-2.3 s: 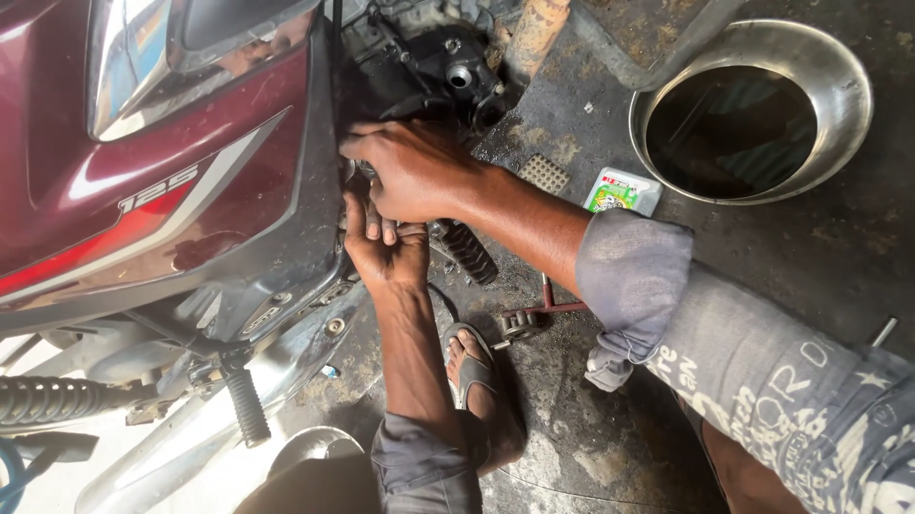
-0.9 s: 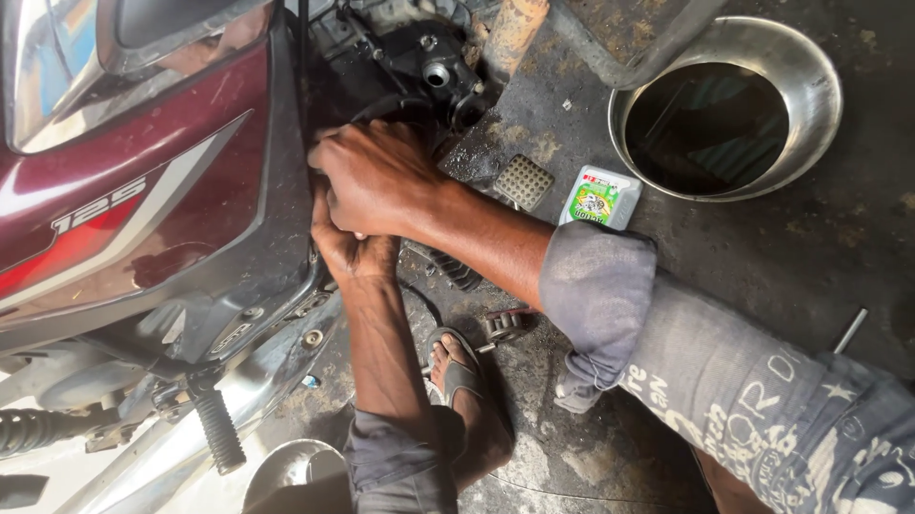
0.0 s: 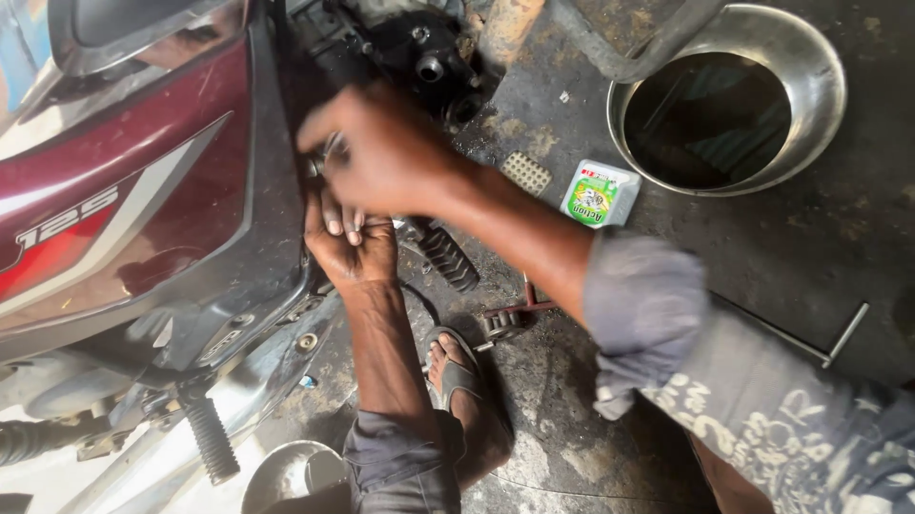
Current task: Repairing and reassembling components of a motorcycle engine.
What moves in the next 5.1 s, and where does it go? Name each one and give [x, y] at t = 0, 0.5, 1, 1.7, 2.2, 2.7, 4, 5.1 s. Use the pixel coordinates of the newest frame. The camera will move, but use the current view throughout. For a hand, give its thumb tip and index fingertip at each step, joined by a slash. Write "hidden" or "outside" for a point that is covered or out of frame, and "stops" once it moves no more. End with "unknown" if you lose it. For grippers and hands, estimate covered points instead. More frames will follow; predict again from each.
black clutch cable: [310, 160] [311, 164] [310, 166] [301, 68] [297, 73] [307, 62] [295, 96] [292, 98]
left hand: [315, 188]/[318, 181] [310, 199]/[330, 234] [326, 198]/[334, 225] [311, 193]/[323, 204] [321, 204]/[318, 220] [319, 208]/[319, 222] [312, 212]/[320, 213] [306, 205]/[317, 212]
right hand: [340, 153]/[309, 136] [336, 160]/[307, 136] [304, 163]/[320, 173] [324, 77]/[315, 68] [288, 77]/[281, 73] [303, 66]/[296, 77] [308, 146]/[277, 62] [288, 139]/[283, 73]

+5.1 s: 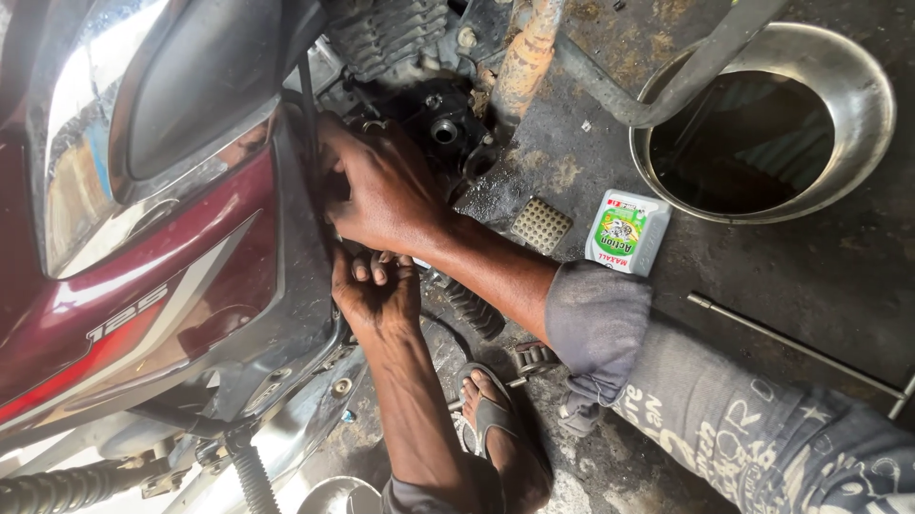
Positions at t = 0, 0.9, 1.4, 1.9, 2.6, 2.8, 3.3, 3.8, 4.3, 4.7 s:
black clutch cable: [316, 157] [315, 150] [346, 169] [334, 164] [318, 157] [309, 157] [306, 133] hidden hidden hidden
left hand: [336, 246]/[345, 253] [334, 258]/[351, 260] [345, 261]/[350, 248] [285, 263]/[295, 258] [317, 256]/[315, 263] [318, 262]/[316, 268] [333, 247]/[325, 240] [356, 259]/[345, 253] [349, 263]/[327, 237] [351, 255]/[337, 245]
right hand: [314, 194]/[307, 136] [322, 192]/[318, 142] [321, 182]/[312, 126] [325, 130]/[314, 99] [299, 166]/[301, 128] [300, 172]/[292, 138] [308, 139]/[288, 111] [297, 136]/[290, 117] [308, 128]/[288, 118] [313, 134]/[306, 117]

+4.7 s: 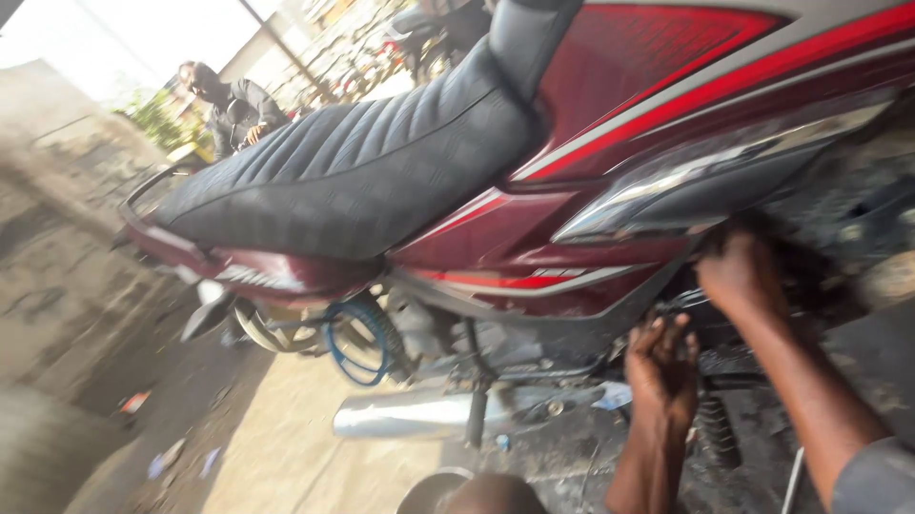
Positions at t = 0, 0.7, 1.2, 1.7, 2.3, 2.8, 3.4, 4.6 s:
black clutch cable: hidden hidden [662, 260] [667, 255] [677, 243] [672, 236] [672, 232] [650, 278]
left hand: [661, 324]/[647, 310] [634, 334]/[648, 335] [619, 330]/[614, 316] [619, 332]/[615, 320] [621, 332]/[616, 320] [626, 332]/[617, 309] [627, 331]/[621, 312] [609, 321]/[611, 329]
right hand: [700, 237]/[699, 225] [659, 285]/[670, 262] [670, 254]/[667, 237] [661, 246]/[662, 230] [657, 249]/[665, 220] [663, 245]/[669, 212] [669, 234]/[668, 230] [662, 294]/[649, 290]

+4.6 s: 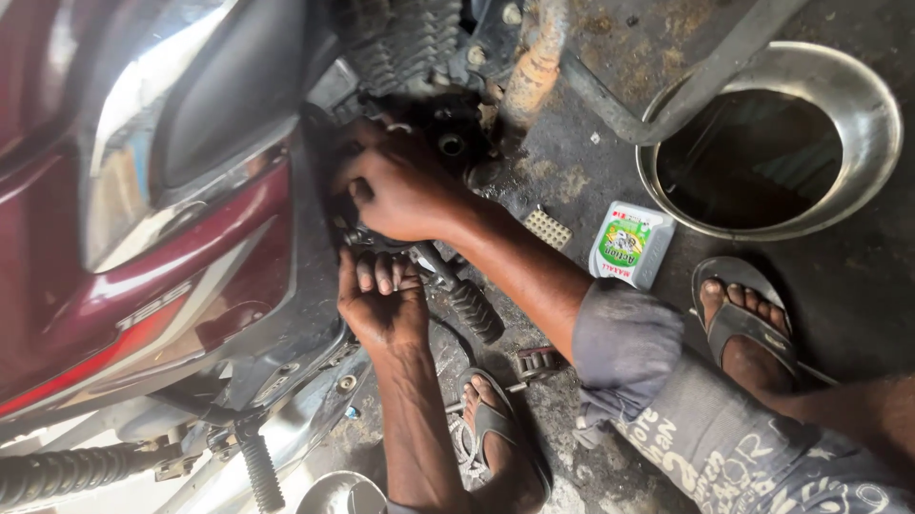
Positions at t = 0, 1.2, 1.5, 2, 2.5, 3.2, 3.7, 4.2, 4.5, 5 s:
left hand: [342, 252]/[348, 260] [346, 242]/[351, 241] [348, 241]/[360, 254] [355, 239]/[360, 228] [347, 247]/[364, 262] [342, 244]/[358, 254] [346, 248]/[362, 263] [360, 263]/[369, 277] [390, 253]/[406, 262] [379, 241]/[394, 246]
right hand: [357, 192]/[344, 198] [359, 205]/[357, 182] [359, 202]/[357, 177] [362, 200]/[359, 178] [368, 201]/[350, 194] [388, 188]/[352, 176] [364, 200]/[338, 209] [352, 238]/[359, 255] [391, 242]/[389, 249] [366, 255]/[358, 248]

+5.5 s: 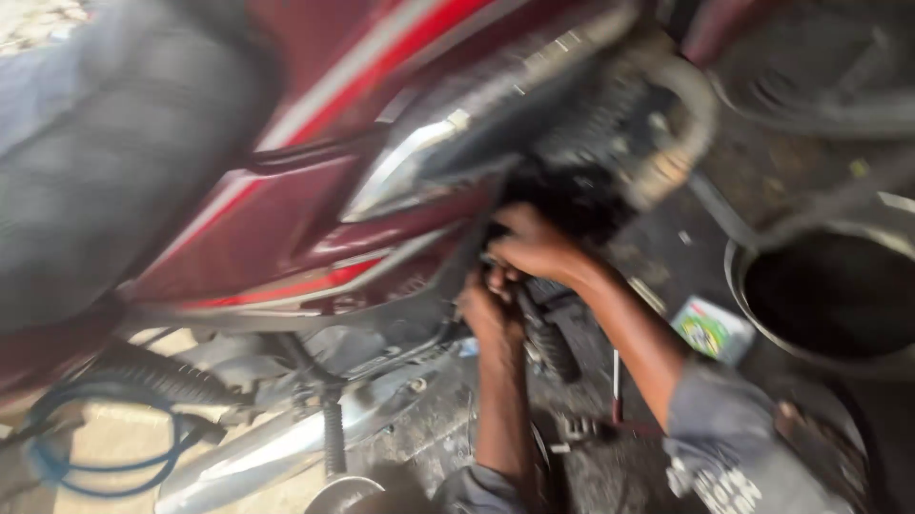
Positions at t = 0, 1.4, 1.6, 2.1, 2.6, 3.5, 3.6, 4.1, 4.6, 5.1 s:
black clutch cable: hidden [484, 230] [488, 231] [490, 232] [485, 236] [474, 241] [473, 243] [460, 253] stops
left hand: [476, 264]/[489, 270] [469, 255]/[479, 245] [470, 256]/[483, 245] [472, 254]/[492, 270] [471, 259]/[483, 266] [462, 259]/[473, 266] [462, 261]/[472, 262] stops
right hand: [495, 250]/[477, 243] [524, 247]/[490, 245] [526, 246]/[493, 246] [527, 240]/[488, 231] [521, 244]/[485, 233] [501, 255]/[487, 265] [495, 258]/[482, 264] [465, 265]/[468, 257] [459, 264]/[459, 249] [458, 263]/[460, 258]

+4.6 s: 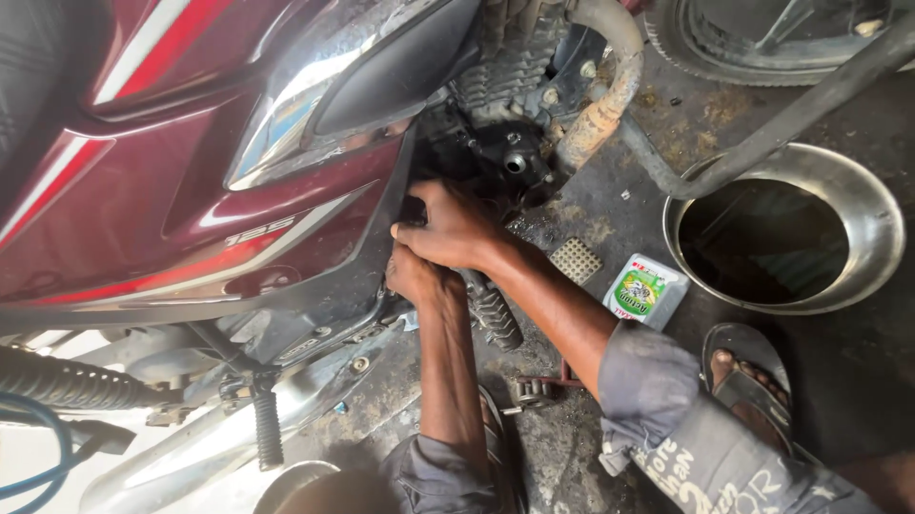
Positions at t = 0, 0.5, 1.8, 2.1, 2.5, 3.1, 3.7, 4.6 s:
black clutch cable: [402, 218] [398, 215] [415, 216] [419, 217] [427, 206] [440, 147] [433, 137] [441, 137]
left hand: [399, 228]/[412, 223] [398, 223]/[409, 222] [404, 215]/[414, 215] [406, 217]/[413, 213] [414, 220]/[421, 217] [417, 239]/[422, 224] [467, 213]/[414, 201] [448, 195]/[438, 171]
right hand: [394, 229]/[394, 212] [392, 228]/[395, 222] [401, 214]/[395, 209] [408, 215]/[403, 211] [428, 197]/[411, 193] [433, 135]/[424, 123] [422, 142]/[409, 132] [431, 139]/[419, 132]

